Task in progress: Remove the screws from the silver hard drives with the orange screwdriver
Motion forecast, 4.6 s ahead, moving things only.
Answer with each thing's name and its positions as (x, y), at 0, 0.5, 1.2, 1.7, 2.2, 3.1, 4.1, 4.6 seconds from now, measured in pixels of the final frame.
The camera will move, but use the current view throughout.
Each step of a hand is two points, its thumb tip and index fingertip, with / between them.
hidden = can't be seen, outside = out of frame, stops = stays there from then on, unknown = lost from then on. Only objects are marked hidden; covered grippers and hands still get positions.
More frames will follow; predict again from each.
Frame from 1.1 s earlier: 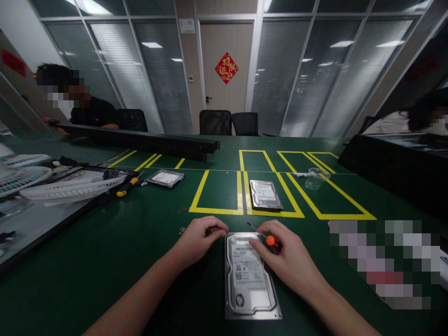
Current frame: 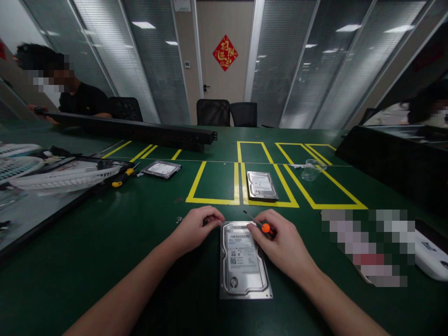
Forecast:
orange and black screwdriver: (264, 227) (264, 227) (263, 227) (263, 222) (261, 215) (239, 179) (226, 193) (223, 194)
left hand: (220, 222)/(225, 223) (221, 223)/(225, 223) (221, 223)/(225, 222) (221, 222)/(224, 221) (221, 222)/(225, 223) (225, 231)/(224, 220) stops
right hand: (252, 224)/(255, 227) (252, 224)/(254, 227) (253, 224)/(255, 228) (255, 223)/(258, 224) (259, 218)/(260, 223) (233, 181)/(236, 161) (223, 194)/(220, 178) (220, 191)/(214, 175)

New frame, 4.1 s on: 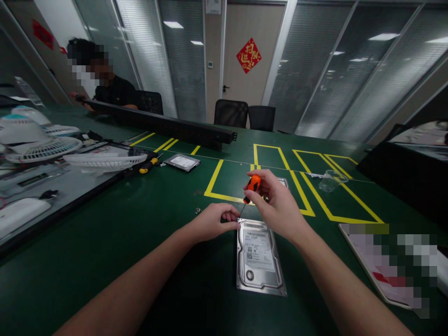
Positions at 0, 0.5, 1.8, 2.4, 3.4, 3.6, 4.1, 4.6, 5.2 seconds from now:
right hand: (248, 192)/(246, 176) (247, 188)/(242, 172) (253, 179)/(251, 178) (249, 180)/(253, 182) (251, 179)/(248, 182) (249, 181)/(252, 182) (254, 178)/(252, 184) (255, 177)/(252, 183) (253, 179)/(248, 183)

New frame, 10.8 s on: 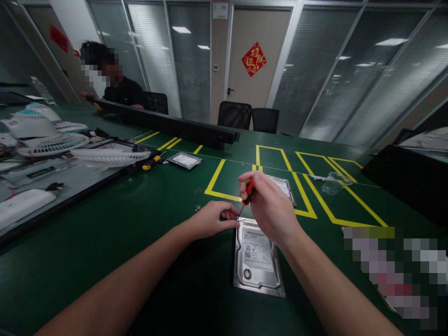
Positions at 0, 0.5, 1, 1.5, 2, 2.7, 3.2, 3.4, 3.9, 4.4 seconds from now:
orange and black screwdriver: (249, 193) (249, 193) (249, 193) (251, 194) (297, 221) (298, 235) (284, 247) (291, 251) (287, 251) (288, 231)
left hand: (241, 227)/(240, 218) (240, 227)/(240, 218) (241, 226)/(240, 218) (241, 228)/(241, 218) (199, 198)/(195, 201) (200, 204)/(197, 209) (265, 225)/(261, 228) (272, 227)/(269, 232) (269, 226)/(267, 230) (236, 202)/(236, 207)
right hand: (254, 174)/(244, 180) (252, 176)/(244, 182) (247, 178)/(245, 181) (257, 171)/(249, 179) (285, 224)/(284, 222) (288, 234)/(286, 235) (273, 241)/(268, 232) (275, 242)/(268, 234) (272, 239)/(266, 233) (279, 229)/(276, 228)

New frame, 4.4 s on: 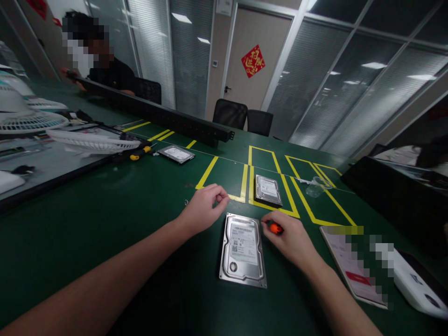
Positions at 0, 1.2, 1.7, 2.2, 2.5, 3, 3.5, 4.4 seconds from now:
orange and black screwdriver: (274, 228) (268, 227) (269, 228) (269, 227) (276, 224) (295, 186) (281, 193) (278, 192)
left hand: (228, 198)/(227, 203) (225, 199)/(225, 204) (225, 198)/(224, 203) (225, 199)/(224, 204) (227, 202)/(224, 206) (234, 223)/(229, 211) (233, 224)/(229, 216) (233, 225)/(228, 216)
right hand: (266, 225)/(263, 225) (263, 226)/(258, 223) (263, 226)/(257, 224) (264, 226)/(259, 224) (269, 221)/(265, 220) (306, 162)/(298, 179) (281, 174)/(280, 188) (277, 175)/(276, 189)

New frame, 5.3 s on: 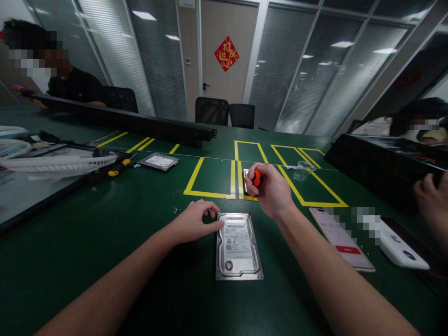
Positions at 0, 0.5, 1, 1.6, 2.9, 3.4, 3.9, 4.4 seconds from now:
right hand: (257, 167)/(254, 179) (257, 167)/(255, 177) (256, 167)/(251, 178) (264, 161)/(256, 172) (256, 169)/(256, 175) (258, 167)/(254, 175) (260, 166)/(255, 175) (262, 167)/(254, 175)

